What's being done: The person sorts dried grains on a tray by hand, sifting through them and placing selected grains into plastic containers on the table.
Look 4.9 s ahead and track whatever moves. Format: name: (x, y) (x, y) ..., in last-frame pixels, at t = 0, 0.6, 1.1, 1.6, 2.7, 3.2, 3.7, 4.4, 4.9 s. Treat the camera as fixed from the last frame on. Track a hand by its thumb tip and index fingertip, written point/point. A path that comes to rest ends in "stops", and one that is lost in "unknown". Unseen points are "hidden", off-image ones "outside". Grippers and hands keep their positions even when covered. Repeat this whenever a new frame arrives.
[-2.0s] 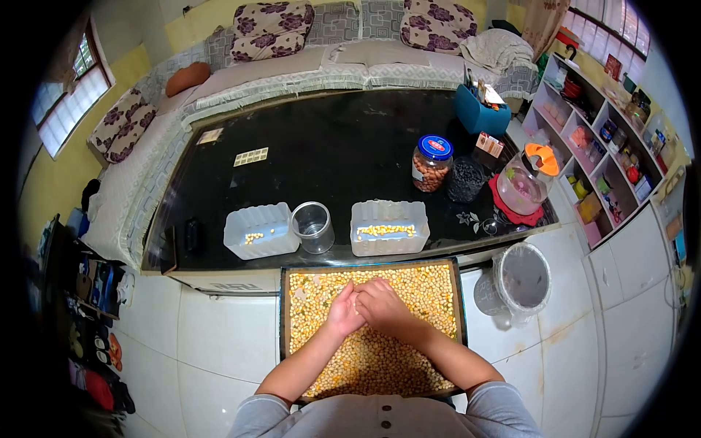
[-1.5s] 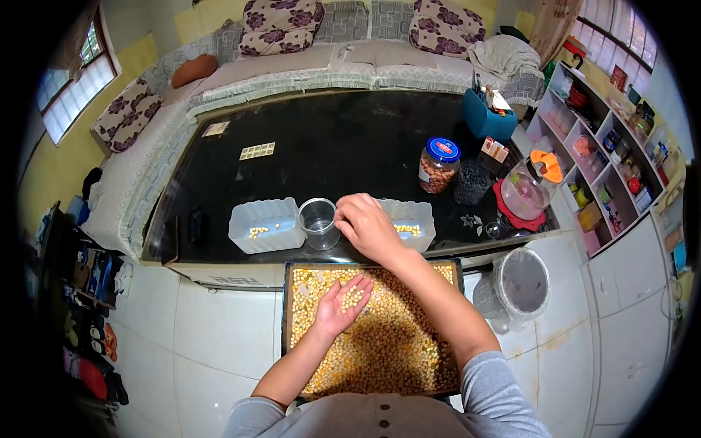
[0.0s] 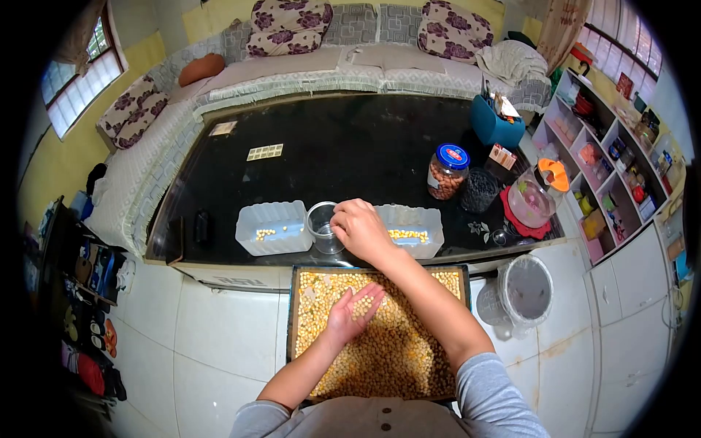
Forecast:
handful of yellow corn kernels: (361, 307) (355, 303) hidden hidden (273, 231) (271, 232) hidden hidden hidden
left hand: (348, 286)/(373, 286) (342, 284)/(360, 282) (340, 281)/(343, 296) (327, 267)/(331, 285) (292, 224)/(285, 230) (283, 220)/(280, 224) (305, 245)/(307, 251) (400, 318)/(400, 297) (401, 320)/(393, 317)
right hand: (334, 228)/(335, 224) (380, 275)/(381, 270) (381, 296)/(382, 293) (378, 309)/(378, 307) (380, 309)/(380, 306) (381, 309)/(381, 307) (390, 300)/(390, 298) (409, 286)/(409, 283) (408, 287)/(408, 283)

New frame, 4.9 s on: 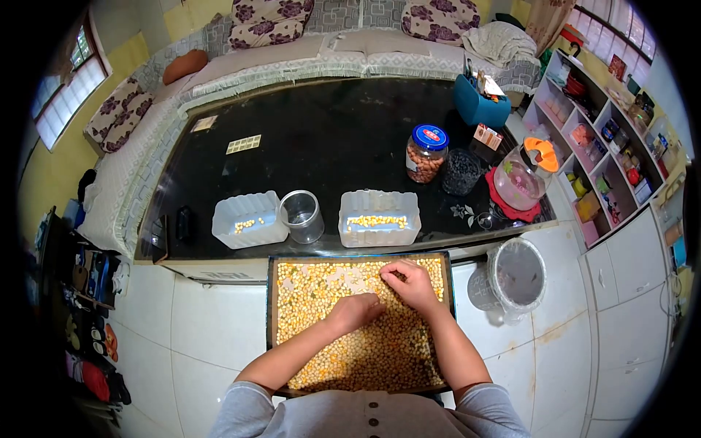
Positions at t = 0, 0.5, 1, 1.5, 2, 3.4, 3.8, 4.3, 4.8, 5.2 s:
left hand: (382, 310)/(373, 307) (357, 280)/(360, 291) (347, 274)/(368, 269) (342, 273)/(368, 268) (344, 274)/(369, 269) (344, 273)/(371, 270) (344, 274)/(371, 270) (338, 274)/(362, 271) stops
right hand: (385, 275)/(385, 271) (382, 277)/(383, 274) (373, 286)/(371, 279) (365, 301)/(361, 292) (369, 295)/(365, 290) (395, 220)/(395, 217) (387, 210)/(383, 209) (370, 287)/(358, 282) stops

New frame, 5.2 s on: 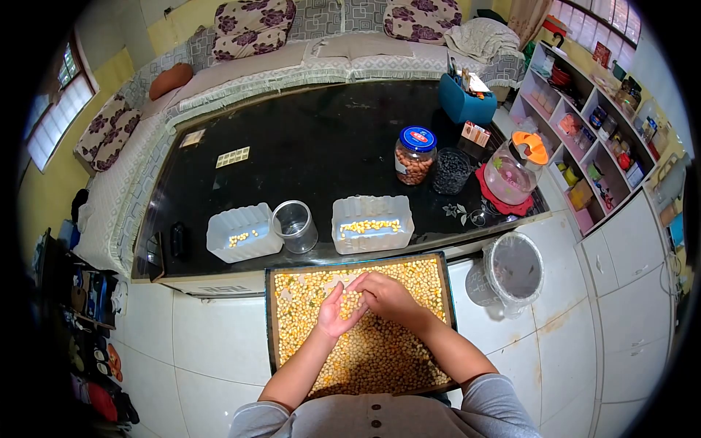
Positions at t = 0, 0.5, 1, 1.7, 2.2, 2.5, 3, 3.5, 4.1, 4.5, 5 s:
right hand: (366, 294)/(355, 289) (367, 296)/(356, 290) (367, 294)/(359, 292) (363, 302)/(359, 299) (376, 250)/(378, 245) (379, 217)/(380, 216) (365, 253)/(365, 251) (362, 302)/(360, 298) (361, 298)/(362, 294) (377, 236)/(376, 233) (381, 217)/(376, 214)

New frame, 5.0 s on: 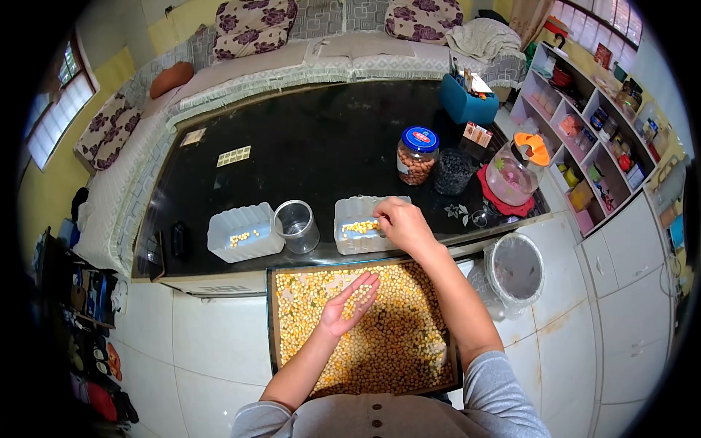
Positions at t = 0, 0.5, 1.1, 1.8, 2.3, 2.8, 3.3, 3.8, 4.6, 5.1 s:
handful of yellow corn kernels: (355, 300) (349, 308) (349, 310) (354, 301) (351, 306) (347, 311) (346, 313) (344, 315) (356, 299) (345, 315)
left hand: (349, 283)/(368, 273) (327, 280)/(358, 282) (332, 279)/(366, 279) (333, 278)/(368, 277) unknown
right hand: (383, 217)/(379, 214) (356, 298)/(351, 294) (358, 293)/(357, 289) (370, 250)/(367, 244) (354, 311)/(348, 303) (355, 315)/(349, 306) (353, 313)/(354, 311) (354, 297)/(352, 294) (375, 221)/(374, 217) (353, 314)/(349, 309)

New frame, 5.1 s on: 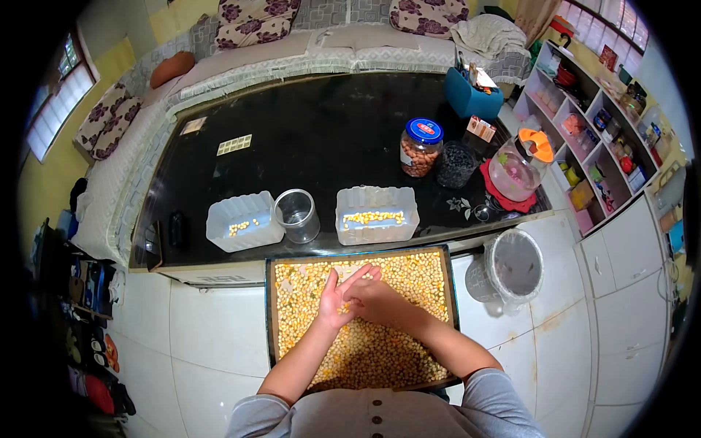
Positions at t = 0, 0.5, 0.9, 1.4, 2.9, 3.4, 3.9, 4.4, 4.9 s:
handful of yellow corn kernels: (345, 307) (344, 307) (342, 308) (344, 306) (345, 304) (350, 296) (356, 289) (361, 281) (361, 284)

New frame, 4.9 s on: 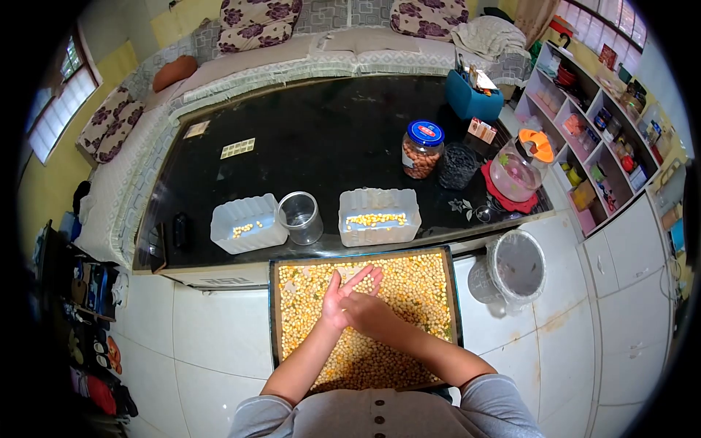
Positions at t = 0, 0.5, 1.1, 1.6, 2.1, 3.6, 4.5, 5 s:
handful of yellow corn kernels: (364, 285) (363, 286) (358, 290) (356, 291) (352, 291) hidden (341, 293) (330, 293)
right hand: (348, 315)/(345, 307) (351, 315)/(349, 310) (388, 208)/(383, 204) (383, 213)/(377, 210) (370, 252)/(368, 248) (362, 300)/(361, 296) (371, 280)/(368, 275) (364, 282)/(354, 282)

